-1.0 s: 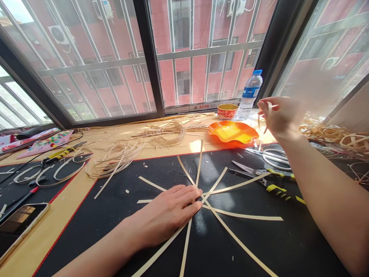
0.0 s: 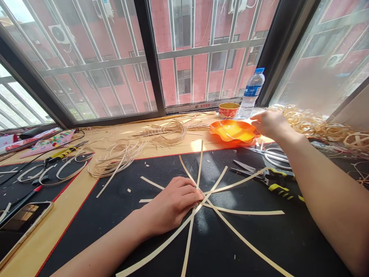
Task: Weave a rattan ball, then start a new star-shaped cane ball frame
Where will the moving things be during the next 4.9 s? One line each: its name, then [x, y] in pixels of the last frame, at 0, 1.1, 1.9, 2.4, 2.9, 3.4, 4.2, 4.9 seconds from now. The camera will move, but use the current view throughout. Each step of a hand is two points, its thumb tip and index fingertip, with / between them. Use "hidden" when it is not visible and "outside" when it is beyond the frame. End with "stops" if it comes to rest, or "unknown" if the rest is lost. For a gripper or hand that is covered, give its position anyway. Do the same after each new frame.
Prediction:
short curled cane strip: hidden [229, 131] [228, 131] [232, 127] [238, 123] [239, 122] [241, 115] [198, 114]
left hand: [195, 203]/[207, 204] [198, 203]/[208, 188] [198, 201]/[205, 180] [199, 201]/[206, 167] [201, 202]/[208, 175] [202, 203]/[211, 184] [204, 206]/[209, 187] [176, 149]/[180, 149]
right hand: [251, 123]/[251, 122] [243, 128]/[239, 125] [244, 129]/[238, 123] [248, 123]/[240, 118] [253, 120]/[251, 114] [251, 123]/[248, 117] [250, 115]/[248, 106] [192, 132]/[196, 129]

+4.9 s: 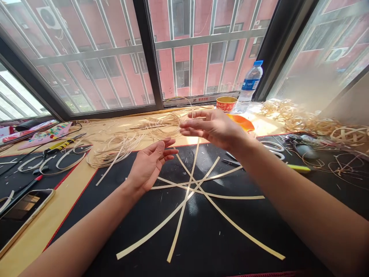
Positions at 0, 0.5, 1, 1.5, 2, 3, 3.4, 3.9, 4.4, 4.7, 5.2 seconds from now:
short curled cane strip: [189, 106] [183, 119] [183, 138] [183, 150] [182, 159] [182, 157] [183, 156] [185, 157] [183, 157] [184, 160] [184, 163]
left hand: [169, 140]/[173, 140] [169, 144]/[169, 150] [176, 155]/[182, 159] [176, 156]/[182, 164] [179, 162]/[181, 167] [179, 165]/[178, 170] [179, 162]/[176, 167] [178, 159]/[177, 163] [177, 159]/[176, 159] [181, 165]/[179, 168] [179, 167]/[180, 172]
right hand: [183, 123]/[187, 121] [203, 127]/[201, 128] [197, 142]/[193, 140] [194, 150]/[192, 146] [192, 160]/[189, 162] [192, 161]/[187, 157] [193, 157]/[190, 156] [194, 153]/[193, 151] [193, 163]/[190, 163] [193, 164]/[188, 161] [193, 165]/[187, 161]

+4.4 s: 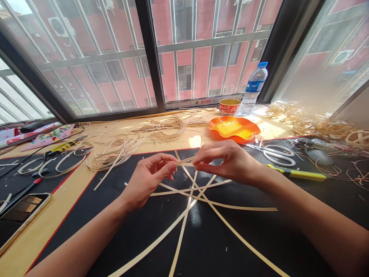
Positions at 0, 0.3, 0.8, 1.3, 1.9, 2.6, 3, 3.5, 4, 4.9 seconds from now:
short curled cane strip: [186, 162] [187, 165] [186, 168] [186, 168] [187, 166] [184, 172] [182, 175] [184, 170] [192, 181] [195, 192]
left hand: [180, 164]/[178, 164] [183, 170]/[181, 173] [181, 172]/[182, 178] [180, 173]/[184, 177] [182, 171]/[178, 162] [185, 175]/[183, 177] [186, 178]/[186, 178] [189, 185]/[188, 175] [191, 195]/[195, 199] [193, 203]/[193, 213]
right hand: [196, 169]/[193, 169] [196, 169]/[191, 166] [197, 171]/[190, 166] [197, 172]/[193, 170] [198, 172]/[193, 166] [194, 172]/[190, 172] [195, 175]/[190, 174] [197, 172]/[192, 173] [208, 188]/[200, 200] [210, 203]/[209, 212]

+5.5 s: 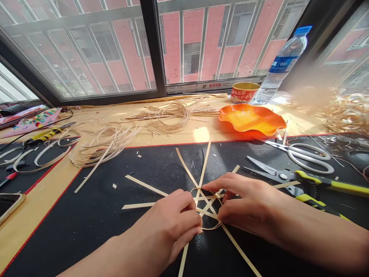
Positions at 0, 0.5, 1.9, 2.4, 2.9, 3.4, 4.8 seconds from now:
left hand: [199, 225]/[196, 240] [196, 223]/[198, 236] [195, 224]/[211, 235] [192, 223]/[199, 233] [188, 224]/[205, 241] [188, 224]/[204, 242] [185, 218]/[207, 196]
right hand: [224, 219]/[222, 232] [224, 220]/[222, 232] [228, 221]/[220, 231] [242, 222]/[218, 233] [242, 224]/[222, 242] [226, 222]/[221, 239] [228, 219]/[216, 234]

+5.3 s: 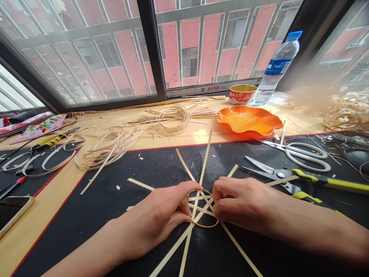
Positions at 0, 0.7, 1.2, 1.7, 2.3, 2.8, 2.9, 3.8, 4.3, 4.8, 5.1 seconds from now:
short curled cane strip: [204, 209] [204, 210] [204, 210] [205, 209] [203, 201] [203, 197] [204, 198] [202, 202] [204, 205] [209, 206] [208, 200]
left hand: [190, 217]/[205, 191] [189, 215]/[207, 201] [188, 216]/[207, 193] [189, 216]/[206, 191] [187, 217]/[208, 202] [207, 226]/[204, 229] [205, 225]/[204, 230] [202, 219]/[204, 230] [202, 221]/[207, 231] [203, 219]/[211, 228] [201, 213]/[207, 221]
right hand: [219, 213]/[228, 225] [222, 214]/[215, 226] [222, 214]/[216, 226] [225, 213]/[223, 225] [224, 206]/[221, 213] [222, 214]/[223, 220] [220, 215]/[221, 220] [224, 218]/[213, 220] [229, 222]/[214, 225] [234, 219]/[221, 222] [229, 214]/[224, 212]

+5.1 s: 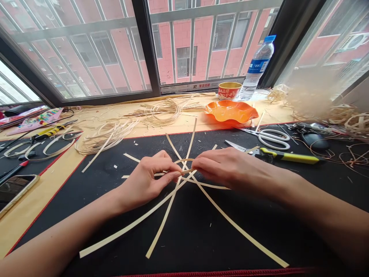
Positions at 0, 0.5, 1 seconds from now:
left hand: [179, 174]/[184, 180] [181, 178]/[187, 183] [182, 181]/[187, 187]
right hand: [200, 173]/[198, 175] [194, 176]/[189, 179] [195, 178]/[194, 182]

